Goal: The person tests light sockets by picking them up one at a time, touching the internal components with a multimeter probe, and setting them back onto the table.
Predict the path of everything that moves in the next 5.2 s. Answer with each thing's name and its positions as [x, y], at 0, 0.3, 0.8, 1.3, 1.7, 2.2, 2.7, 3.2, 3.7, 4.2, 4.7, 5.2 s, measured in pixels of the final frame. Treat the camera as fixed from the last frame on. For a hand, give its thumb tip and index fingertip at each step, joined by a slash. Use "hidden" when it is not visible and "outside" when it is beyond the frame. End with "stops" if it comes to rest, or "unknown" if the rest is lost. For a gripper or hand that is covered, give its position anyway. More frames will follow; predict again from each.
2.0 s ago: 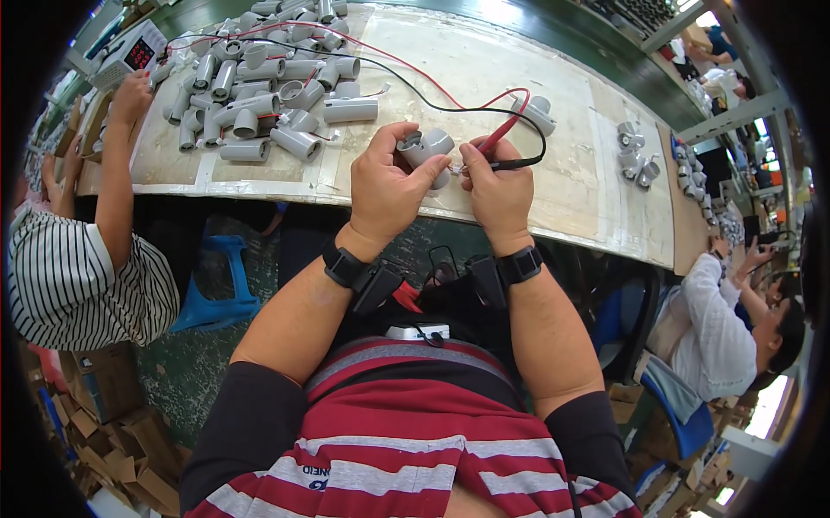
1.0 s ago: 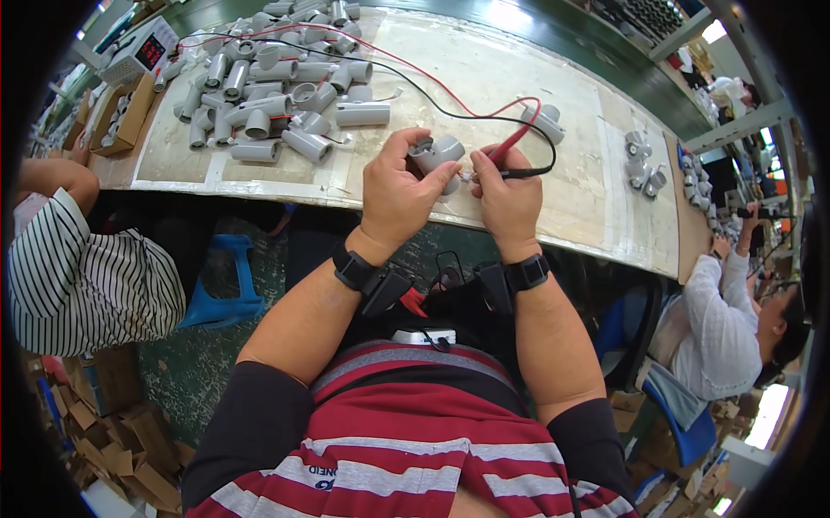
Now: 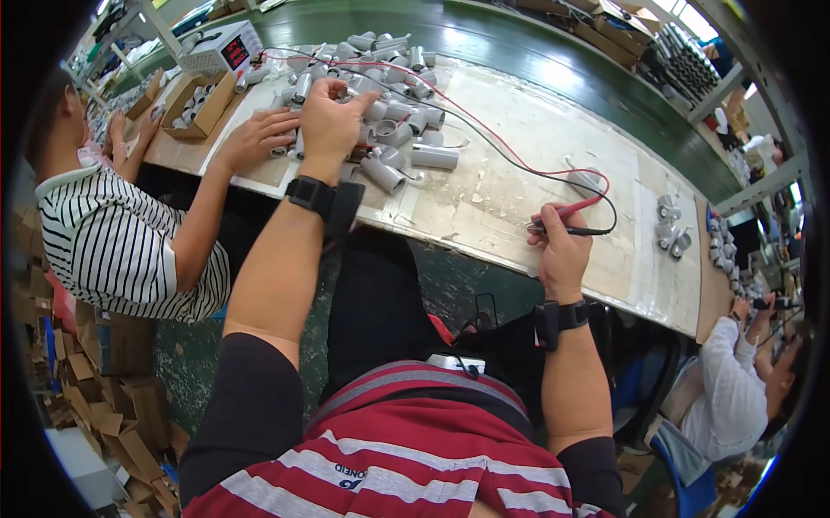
red and black test probes: [560, 220] [563, 219] [644, 165] [639, 171] [628, 171] [572, 209] [543, 210] [531, 208] [527, 205] [508, 196] [508, 191] [529, 200]
gray plastic light socket: [585, 183] [585, 183] [585, 183] [578, 193] [572, 226] [500, 201] [486, 215] [482, 215] [484, 214] [461, 203] [461, 201] [467, 205]
left hand: [371, 91]/[344, 88] [361, 97]/[347, 91] [578, 202]/[587, 185] [563, 200]/[577, 188] [553, 221]/[574, 209] [513, 218]/[497, 184] [493, 234]/[481, 201] [491, 234]/[477, 200] [488, 233]/[481, 199] [463, 220]/[467, 185] stops
right hand: [550, 207]/[547, 205] [553, 205]/[550, 204] [624, 166]/[628, 166] [622, 167]/[626, 167] [610, 163]/[611, 166] [555, 198]/[553, 199] [527, 199]/[524, 201] [513, 200]/[512, 202] [509, 201]/[509, 204] [494, 201]/[499, 203] [494, 195]/[500, 198] unknown

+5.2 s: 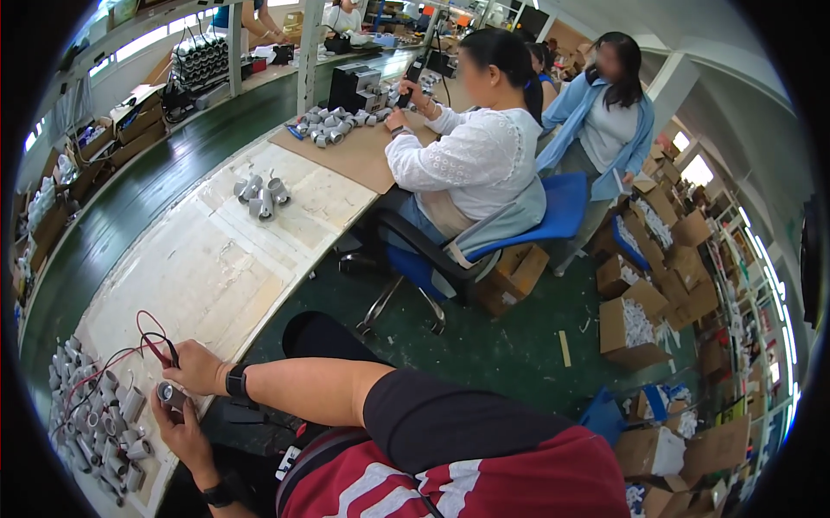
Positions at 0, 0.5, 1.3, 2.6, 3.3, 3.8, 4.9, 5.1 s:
red and black test probes: [176, 348] [188, 333] [181, 345] hidden hidden [148, 293] [183, 350] [183, 353]
gray plastic light socket: [261, 207] [261, 207] [261, 207] [236, 222] [140, 344] [164, 325] [179, 390] [183, 403]

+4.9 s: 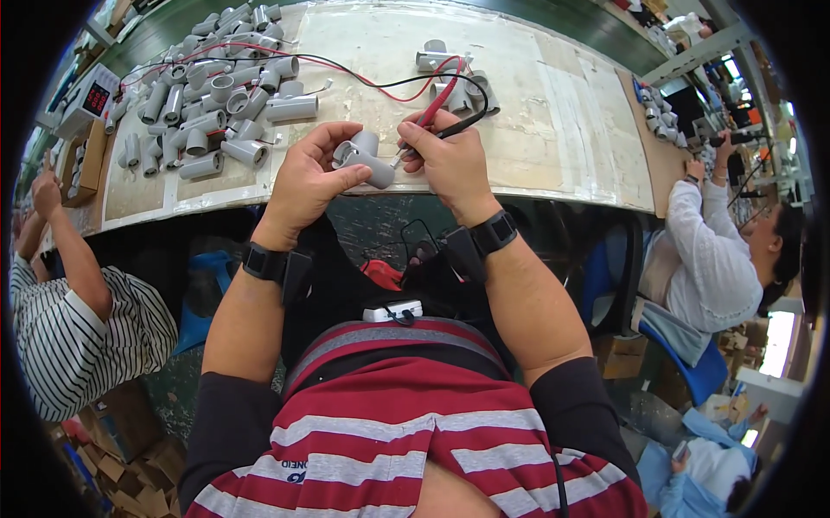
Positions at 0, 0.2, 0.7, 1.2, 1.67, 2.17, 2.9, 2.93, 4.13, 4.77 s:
red and black test probes: [429, 126] [426, 128] [423, 133] [424, 142] [425, 143] [426, 142] [436, 139] [435, 137] [507, 108] [526, 91]
gray plastic light socket: [374, 147] [365, 161] [365, 165] [367, 168] [372, 168] [379, 165] [396, 179] [396, 179] hidden hidden
gray plastic light socket: [453, 96] [453, 96] [453, 96] [453, 96] [453, 96] [453, 96] [453, 96] [453, 96] [453, 96] [435, 115]
right hand: [404, 124]/[403, 126] [400, 127]/[399, 129] [397, 134]/[399, 136] [397, 146]/[401, 142] [397, 146]/[401, 142] [400, 144]/[404, 141] [411, 138]/[414, 137] [411, 137]/[414, 136] [484, 101]/[482, 104] [498, 87]/[497, 88]

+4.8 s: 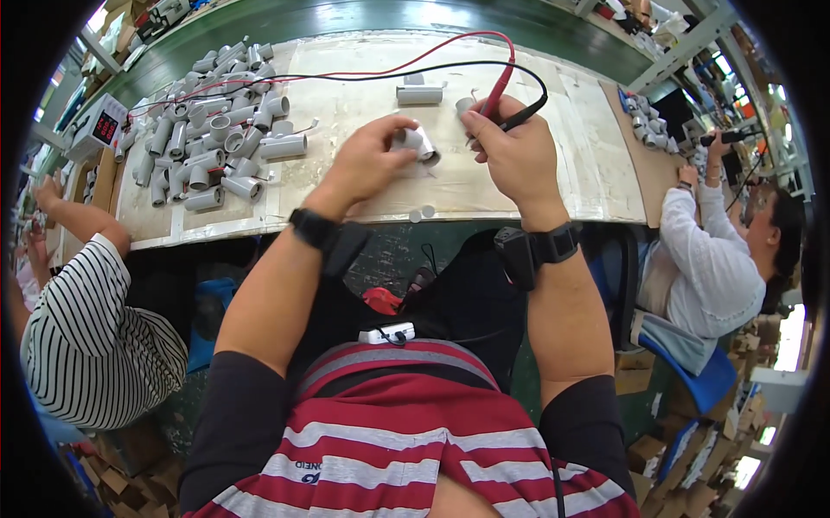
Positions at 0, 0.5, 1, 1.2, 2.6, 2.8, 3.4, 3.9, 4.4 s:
red and black test probes: [494, 115] [419, 143] [397, 145] [396, 146] [398, 147] [409, 146] [444, 143] [435, 146] [416, 142]
gray plastic light socket: [416, 145] [350, 188] [356, 189] [356, 189] [359, 185] [358, 185] [363, 189] [140, 216] [137, 191]
left hand: [410, 155]/[409, 128] [335, 167]/[352, 164] [347, 164]/[359, 167] [347, 163]/[359, 166] [347, 160]/[361, 159] [346, 161]/[362, 157] [344, 171]/[361, 160] [140, 207]/[134, 207] [138, 188]/[134, 193]
right hand: [466, 114]/[467, 116] [397, 140]/[397, 142] [375, 146]/[378, 148] stops

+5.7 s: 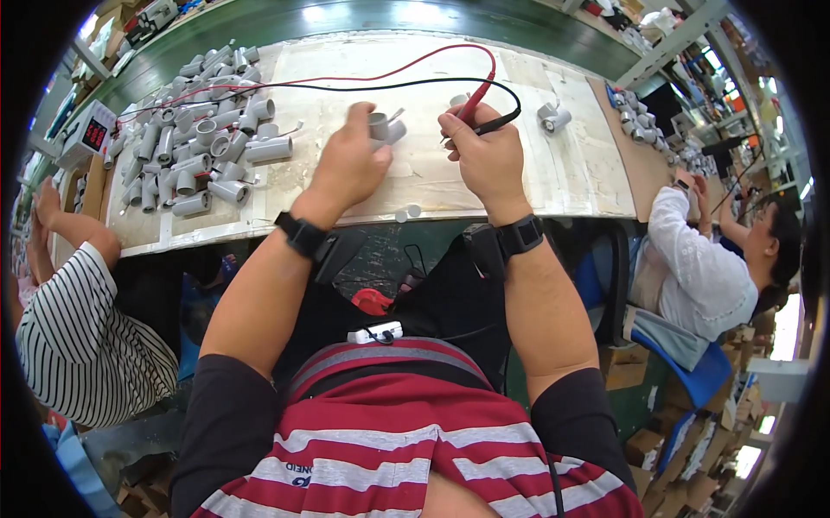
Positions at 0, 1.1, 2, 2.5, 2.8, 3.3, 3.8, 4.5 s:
red and black test probes: [469, 120] [411, 144] [413, 148] [412, 148] [419, 146] [443, 144] [438, 147] [425, 141]
gray plastic light socket: [384, 128] [367, 177] [366, 173] [367, 171] [370, 169] [301, 151] [147, 128] hidden
left hand: [386, 143]/[373, 111] [376, 187]/[369, 155] [379, 197]/[368, 160] [383, 197]/[373, 159] [386, 194]/[373, 158] [317, 166]/[296, 142] [158, 124]/[147, 121] [301, 152]/[303, 121]
right hand: [444, 117]/[445, 117] [390, 146]/[392, 148] [390, 148]/[393, 150] [389, 147]/[392, 149] [395, 148]/[397, 150] [418, 137]/[418, 138] [417, 142]/[417, 141] [408, 136]/[409, 142]

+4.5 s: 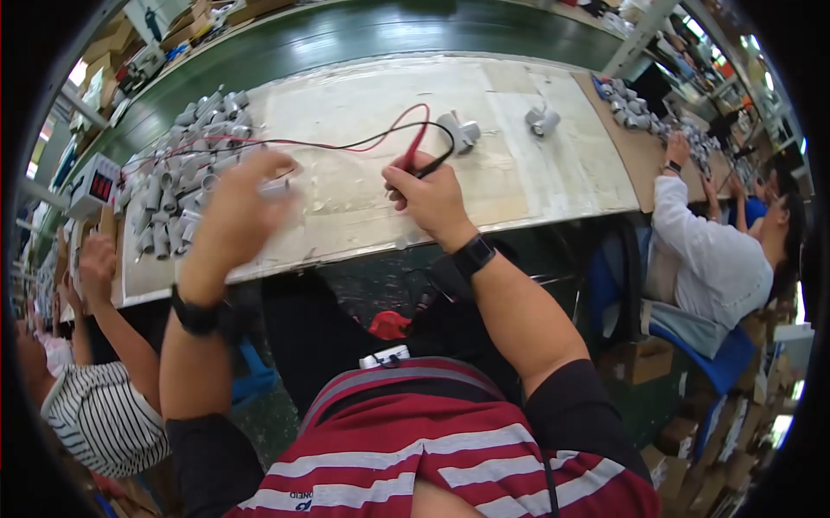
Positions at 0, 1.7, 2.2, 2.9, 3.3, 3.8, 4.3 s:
red and black test probes: [411, 167] [423, 158] [391, 171] [374, 175] [373, 172] [374, 173] [373, 184]
gray plastic light socket: [458, 132] [343, 202] [346, 211] [339, 214] [344, 213] stops
left hand: [291, 197]/[288, 167] [365, 217]/[341, 180] [371, 230]/[344, 189] [353, 234]/[335, 190] [356, 231]/[335, 186] [355, 231]/[338, 183] [356, 240]/[337, 188]
right hand: [393, 165]/[395, 171] [400, 160]/[399, 170] [370, 174]/[374, 176] [361, 182]/[367, 180] [360, 182]/[368, 181] [359, 183]/[368, 182] [361, 189]/[368, 190]

